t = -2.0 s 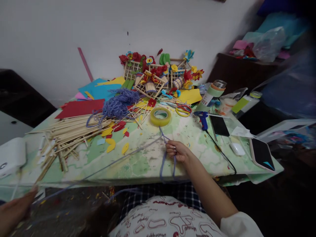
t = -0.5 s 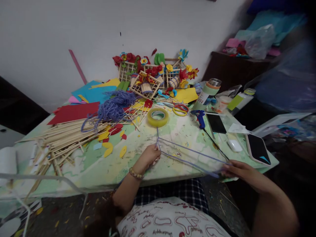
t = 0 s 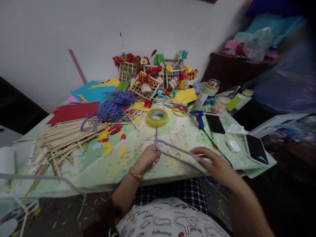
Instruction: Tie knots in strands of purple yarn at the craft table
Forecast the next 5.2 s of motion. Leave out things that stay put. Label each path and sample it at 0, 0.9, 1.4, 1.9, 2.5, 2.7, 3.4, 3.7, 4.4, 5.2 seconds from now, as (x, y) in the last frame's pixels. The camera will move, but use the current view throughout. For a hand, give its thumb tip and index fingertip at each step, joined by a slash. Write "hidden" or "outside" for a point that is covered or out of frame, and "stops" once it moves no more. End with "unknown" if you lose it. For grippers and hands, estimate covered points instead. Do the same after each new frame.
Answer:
left hand: (160, 155)/(159, 154) (158, 153)/(156, 150) (90, 164)/(91, 165) (92, 161)/(86, 157) (159, 142)/(160, 143) (159, 145)/(161, 144) (160, 151)/(156, 150) (161, 151)/(156, 150) (157, 152)/(157, 153) (158, 151)/(156, 148)
right hand: (198, 161)/(193, 153) (160, 147)/(166, 149) (166, 147)/(174, 148) (166, 147)/(173, 150) (167, 146)/(174, 148) (162, 149)/(169, 148) (233, 161)/(231, 165) (240, 163)/(241, 156) (167, 141)/(166, 142) (158, 148)/(160, 149)

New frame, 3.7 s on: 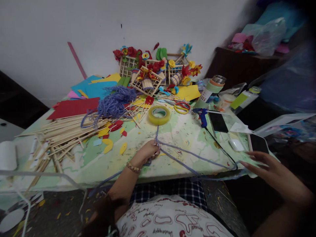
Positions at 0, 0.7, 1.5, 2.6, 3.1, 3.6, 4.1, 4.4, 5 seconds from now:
purple yarn strands being braided: (159, 142) (158, 141) (158, 142) (162, 139) (165, 138) (168, 138) (165, 140) (163, 141) (161, 142)
right hand: (244, 163)/(246, 156) (169, 138)/(167, 140) (160, 146)/(161, 147) (167, 146)/(173, 143) (167, 146)/(173, 143) (171, 144)/(175, 142) (166, 147)/(171, 142) (168, 149)/(174, 148) (238, 164)/(231, 166)

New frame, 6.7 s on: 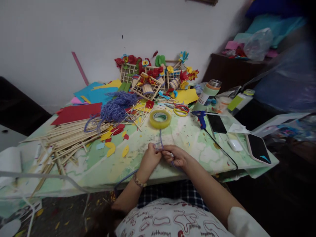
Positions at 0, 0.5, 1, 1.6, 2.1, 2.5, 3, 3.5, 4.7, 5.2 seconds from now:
purple yarn strands being braided: (161, 145) (165, 145) (167, 145) (168, 143) (166, 144) (164, 143) (163, 145) (163, 145) (162, 150) (166, 147)
right hand: (161, 149)/(164, 152) (168, 148)/(173, 149) (169, 147)/(173, 149) (170, 147)/(173, 148) (165, 149)/(169, 147) (162, 153)/(167, 149) (209, 159)/(203, 160) (221, 149)/(222, 142) (163, 155)/(164, 154) (172, 155)/(178, 153)

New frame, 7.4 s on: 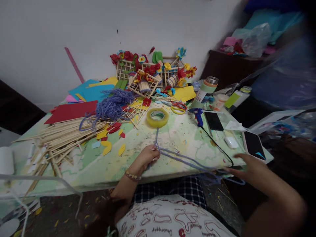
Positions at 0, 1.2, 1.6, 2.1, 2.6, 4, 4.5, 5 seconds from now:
purple yarn strands being braided: (158, 145) (157, 146) (158, 145) (160, 144) (160, 146) (164, 144) (169, 141) (168, 141)
left hand: (158, 155)/(155, 152) (159, 155)/(156, 153) (158, 154)/(157, 153) (151, 145)/(148, 154) (158, 152)/(155, 153) (138, 157)/(133, 164) unknown
right hand: (228, 168)/(233, 159) (158, 152)/(158, 152) (158, 151)/(160, 153) (161, 152)/(166, 148) (160, 152)/(166, 148) (170, 146)/(174, 150) (176, 142)/(178, 147) (172, 145)/(175, 149)

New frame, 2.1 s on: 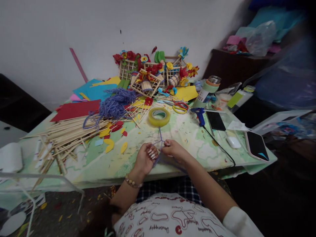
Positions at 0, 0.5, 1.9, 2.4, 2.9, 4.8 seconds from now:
purple yarn strands being braided: (161, 142) (162, 144) (165, 142) (170, 140) (169, 140) (158, 147)
left hand: (153, 143)/(150, 152) (159, 150)/(157, 151) (139, 154)/(135, 162) unknown
right hand: (162, 151)/(167, 146) (161, 151)/(167, 147) (172, 145)/(175, 148) (177, 141)/(180, 146) (174, 143)/(177, 148) unknown

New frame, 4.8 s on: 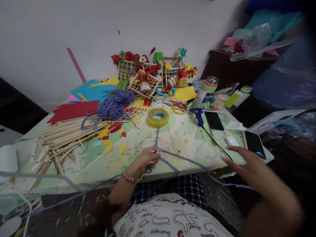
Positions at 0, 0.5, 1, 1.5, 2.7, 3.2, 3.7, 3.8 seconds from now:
left hand: (160, 157)/(155, 153) (158, 151)/(152, 148) (156, 155)/(152, 150) (155, 151)/(152, 152) (158, 155)/(158, 154) (153, 152)/(146, 154) (156, 155)/(149, 154) (158, 156)/(152, 155)

